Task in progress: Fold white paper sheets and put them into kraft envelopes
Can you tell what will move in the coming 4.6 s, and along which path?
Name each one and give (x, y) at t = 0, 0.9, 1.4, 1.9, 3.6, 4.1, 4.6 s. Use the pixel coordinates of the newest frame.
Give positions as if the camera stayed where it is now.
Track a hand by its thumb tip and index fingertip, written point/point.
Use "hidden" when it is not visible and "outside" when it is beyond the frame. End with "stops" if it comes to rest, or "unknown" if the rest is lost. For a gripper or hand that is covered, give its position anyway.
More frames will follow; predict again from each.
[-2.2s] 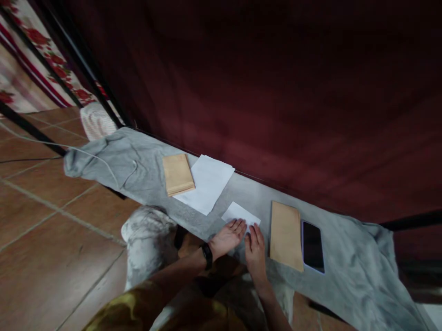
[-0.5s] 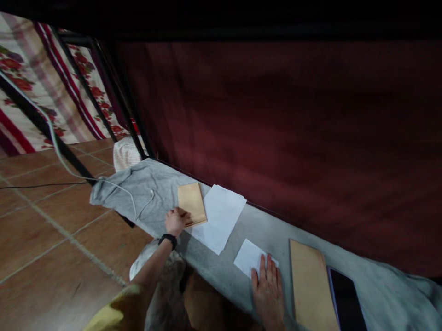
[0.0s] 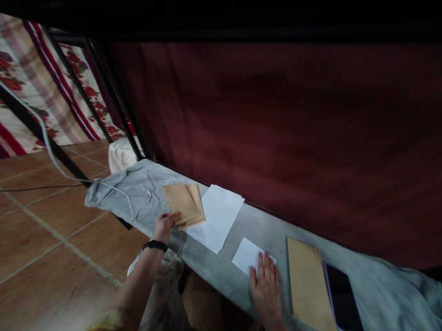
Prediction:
folded white paper: (252, 257) (252, 257) (252, 257) (252, 257) (252, 257) (252, 257) (258, 265)
kraft envelope: (181, 203) (215, 243) (221, 247) (241, 262) (251, 286) (246, 276) (219, 260)
left hand: (180, 212)/(174, 215) (241, 269)/(238, 264) (233, 265)/(231, 262) (251, 304)/(246, 276) (243, 300)/(266, 278) (230, 282)/(251, 260) (209, 273)/(219, 243)
right hand: (253, 273)/(254, 258) (243, 261)/(243, 248) (253, 262)/(248, 260) (259, 274)/(255, 267) (276, 290)/(271, 286) (283, 272)/(271, 277) (257, 262)/(255, 246)

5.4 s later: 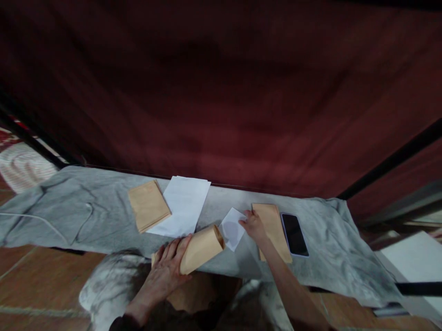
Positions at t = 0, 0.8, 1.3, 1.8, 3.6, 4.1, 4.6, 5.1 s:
folded white paper: (233, 228) (236, 218) (236, 238) (235, 234) hidden hidden hidden hidden
kraft envelope: (191, 252) (191, 252) (193, 253) (208, 248) (222, 224) (220, 229) (228, 223) (224, 220)
left hand: (181, 272)/(189, 238) (186, 273)/(187, 238) (188, 274)/(190, 238) (202, 264)/(208, 232) (208, 243)/(204, 235) (225, 247)/(217, 249) (223, 235)/(223, 226) (222, 224)/(223, 212)
right hand: (242, 224)/(243, 217) (249, 221)/(248, 220) (246, 237)/(247, 240) (235, 242)/(229, 246) (248, 236)/(244, 237) (243, 245)/(241, 241) unknown

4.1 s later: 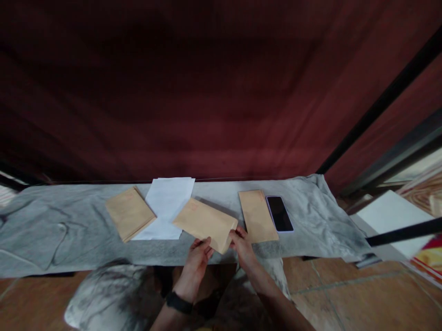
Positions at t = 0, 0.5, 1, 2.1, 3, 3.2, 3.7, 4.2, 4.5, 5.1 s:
kraft envelope: (206, 223) (214, 216) (211, 214) (210, 217) stops
left hand: (212, 239)/(205, 243) (210, 228)/(209, 219) (209, 218)/(209, 207) (219, 237)/(223, 222) (211, 245)/(218, 235) (213, 244)/(218, 236) (223, 213)/(223, 203) (222, 219)/(225, 208) (221, 230)/(225, 218) (210, 250)/(218, 241)

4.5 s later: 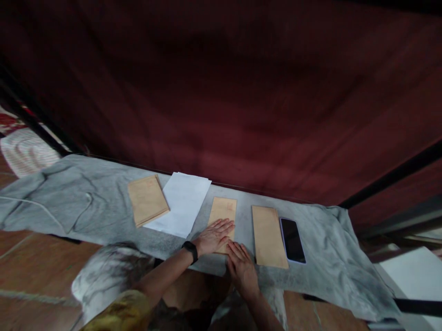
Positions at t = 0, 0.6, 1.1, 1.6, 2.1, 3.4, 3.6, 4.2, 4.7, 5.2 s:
left hand: (229, 239)/(235, 228) (216, 257)/(225, 251) (215, 255)/(225, 251) (218, 244)/(223, 243) (233, 218)/(236, 208) (212, 247)/(213, 231) (208, 248)/(208, 232) (219, 238)/(216, 226) (223, 241)/(222, 232) (219, 239)/(221, 228)
right hand: (231, 259)/(225, 246) (231, 245)/(225, 239) (227, 218)/(229, 206) (228, 244)/(225, 230) (230, 253)/(224, 242) (220, 268)/(220, 250) (222, 268)/(224, 248) (229, 250)/(226, 238) (224, 252)/(218, 256) (226, 263)/(227, 244)

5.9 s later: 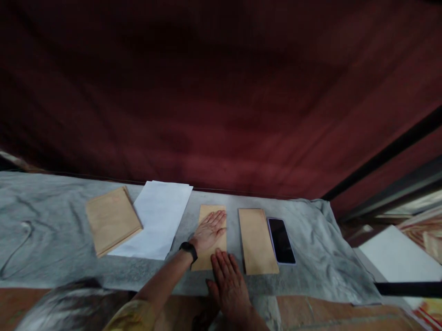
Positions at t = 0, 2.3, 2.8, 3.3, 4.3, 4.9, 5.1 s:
kraft envelope: (210, 237) (210, 237) (210, 237) (210, 237) (218, 240) (257, 241) (257, 238)
right hand: (209, 283)/(212, 258) (276, 282)/(276, 265) (275, 281)/(274, 267) (276, 277)/(262, 263) (263, 284)/(261, 265) (269, 290)/(265, 272) (283, 286)/(278, 274)

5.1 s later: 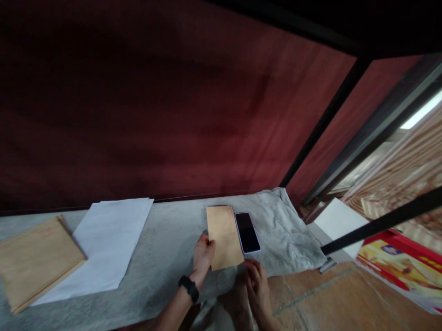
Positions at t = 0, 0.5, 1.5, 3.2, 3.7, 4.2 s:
white paper sheet: (105, 248) (105, 248) (105, 245) (169, 250) (170, 249) (172, 245)
left hand: (210, 244)/(211, 244) (213, 243)/(210, 236) (122, 280)/(110, 274) (169, 280)/(167, 260) (169, 277)/(169, 257) (165, 275)/(163, 256)
right hand: (250, 276)/(245, 267) (253, 250)/(257, 238) (191, 277)/(192, 256) (200, 262)/(194, 254) (189, 268)/(191, 253) (179, 262)/(186, 242)

